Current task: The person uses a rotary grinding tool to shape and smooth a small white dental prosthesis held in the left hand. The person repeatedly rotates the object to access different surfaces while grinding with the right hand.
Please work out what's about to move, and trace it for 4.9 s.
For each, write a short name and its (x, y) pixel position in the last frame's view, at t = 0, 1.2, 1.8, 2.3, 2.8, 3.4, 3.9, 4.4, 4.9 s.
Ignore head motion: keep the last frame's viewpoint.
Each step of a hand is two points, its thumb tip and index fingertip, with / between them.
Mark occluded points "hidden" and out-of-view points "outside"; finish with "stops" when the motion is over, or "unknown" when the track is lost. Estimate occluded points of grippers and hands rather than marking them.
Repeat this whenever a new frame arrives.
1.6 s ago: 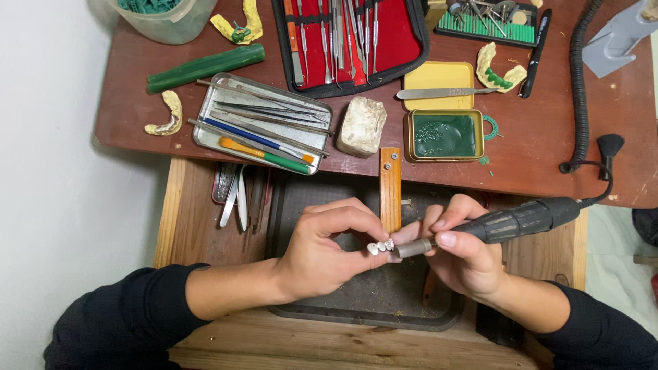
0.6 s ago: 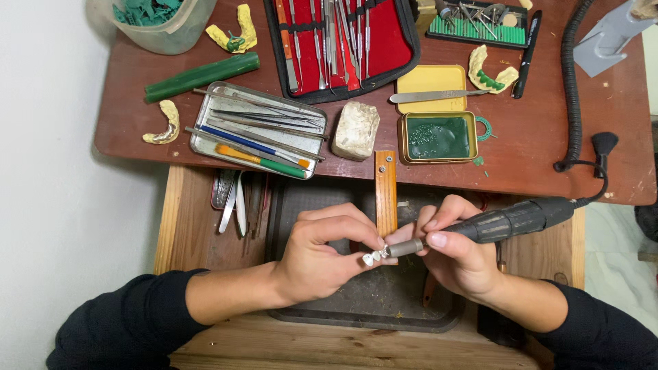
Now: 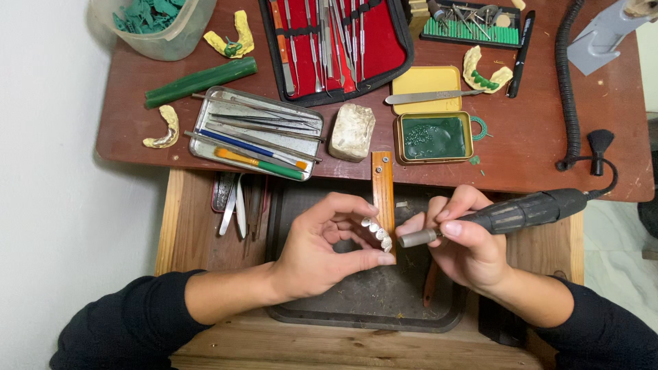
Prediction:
black rotary grinding tool: (502, 217) (489, 220) stops
small silvery-white dental prosthesis: (378, 233) (376, 231) (366, 241) (365, 246) (364, 246) (372, 246) (374, 247) (376, 247) (383, 258)
left hand: (387, 259)/(374, 211) (382, 252)/(376, 219) (375, 250)/(363, 232) (379, 247)/(364, 242) (383, 247)/(359, 243) (383, 251)/(362, 244) (383, 252)/(358, 248) (383, 254)/(358, 246) (386, 262)/(360, 256)
right hand: (446, 231)/(445, 224) (429, 238)/(432, 228) (432, 235)/(433, 227) (427, 234)/(429, 227) (424, 236)/(429, 228) (431, 232)/(434, 226) (429, 237)/(431, 231) (441, 233)/(439, 229) (429, 234)/(432, 229)

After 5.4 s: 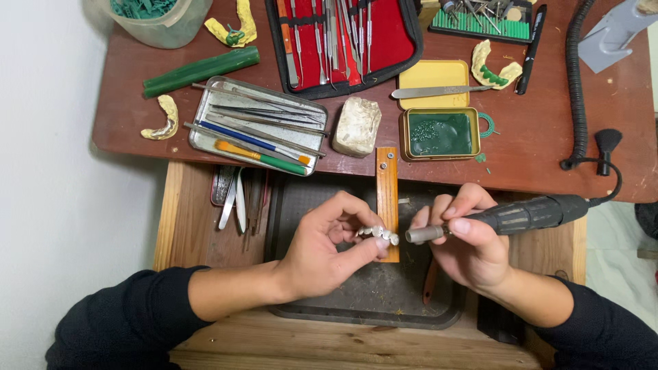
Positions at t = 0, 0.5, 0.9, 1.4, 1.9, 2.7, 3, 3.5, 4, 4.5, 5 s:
black rotary grinding tool: (506, 219) (509, 220) (499, 223) (499, 221) (491, 225) (493, 225) (492, 225) (497, 222) (495, 223) (493, 224) (501, 220)
small silvery-white dental prosthesis: (378, 233) (400, 231) (389, 232) (388, 239) (389, 243) (390, 246) (390, 247) (393, 250) (391, 246) (393, 251) (394, 243)
left hand: (384, 243)/(372, 226) (392, 242)/(401, 227) (392, 253)/(390, 216) (393, 260)/(388, 224) (395, 264)/(390, 229) (398, 268)/(393, 235) (400, 269)/(394, 233) (400, 272)/(395, 235) (400, 270)/(395, 233) (398, 271)/(394, 235) (399, 265)/(397, 226)
right hand: (455, 226)/(453, 217) (452, 230)/(450, 223) (445, 240)/(442, 228) (440, 234)/(438, 225) (426, 239)/(430, 231) (428, 239)/(432, 231) (428, 242)/(432, 234) (440, 236)/(439, 232) (434, 238)/(435, 231) (429, 239)/(433, 232) (441, 234)/(443, 226)

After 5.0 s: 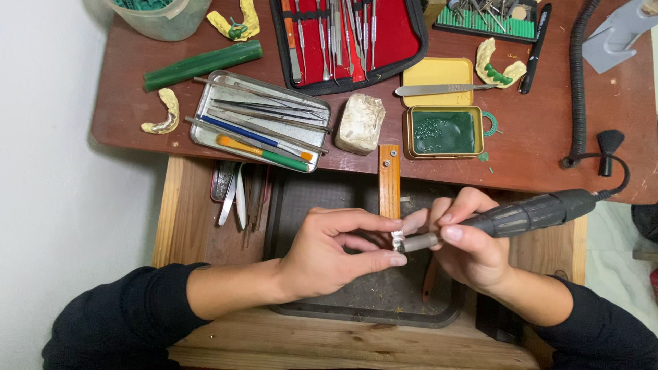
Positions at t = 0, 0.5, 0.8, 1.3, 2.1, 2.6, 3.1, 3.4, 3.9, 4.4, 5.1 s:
small silvery-white dental prosthesis: (398, 242) (399, 245) (399, 244) (399, 248) (400, 258) (399, 258) (399, 256) (399, 255) (398, 251) (396, 248) (395, 246)
left hand: (402, 263)/(401, 224) (402, 267)/(402, 226) (400, 268)/(401, 229) (401, 269)/(402, 230) (401, 279)/(407, 241) (399, 280)/(405, 242) (397, 278)/(405, 242) (397, 278)/(403, 242) (398, 276)/(403, 236) (397, 275)/(398, 236) (399, 271)/(394, 234)
right hand: (445, 233)/(447, 225) (445, 229)/(446, 222) (440, 234)/(442, 225) (436, 235)/(441, 227) (437, 240)/(438, 230) (430, 244)/(433, 233) (431, 245)/(433, 234) (432, 240)/(436, 232) (430, 241)/(434, 232) (431, 240)/(435, 230) (437, 235)/(438, 227)

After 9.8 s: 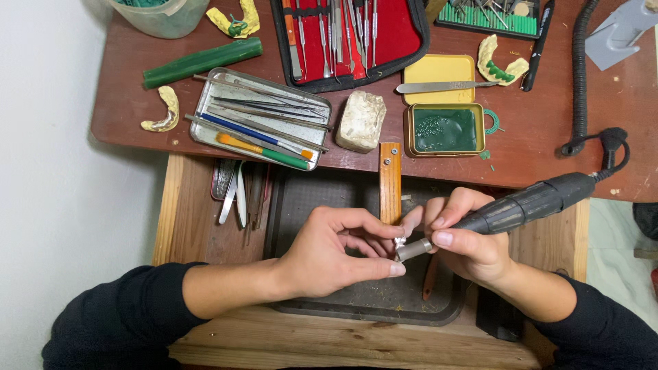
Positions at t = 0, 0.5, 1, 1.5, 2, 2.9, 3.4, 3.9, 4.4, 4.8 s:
right hand: (437, 239)/(441, 229) (436, 238)/(439, 228) (447, 231)/(447, 224) (437, 234)/(439, 226) (433, 240)/(437, 229) (446, 229)/(444, 221) (441, 233)/(439, 226) (432, 239)/(436, 232) (432, 235)/(437, 228) (436, 236)/(441, 230)

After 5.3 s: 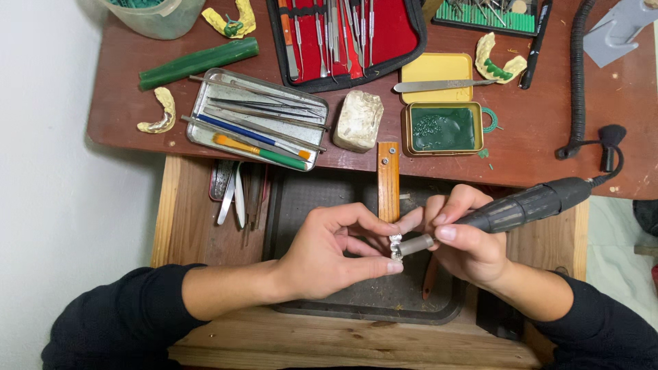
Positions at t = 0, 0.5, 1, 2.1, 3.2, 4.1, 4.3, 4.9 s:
black rotary grinding tool: (504, 214) (504, 217) (509, 210) (508, 206) (513, 215) (495, 225) stops
small silvery-white dental prosthesis: (395, 247) (395, 246) (396, 248) (398, 253) (397, 251) (389, 257) stops
left hand: (398, 269)/(395, 232) (395, 270)/(395, 231) (396, 268)/(398, 230) (396, 275)/(401, 236) (398, 272)/(395, 239) (391, 249)/(388, 256) stops

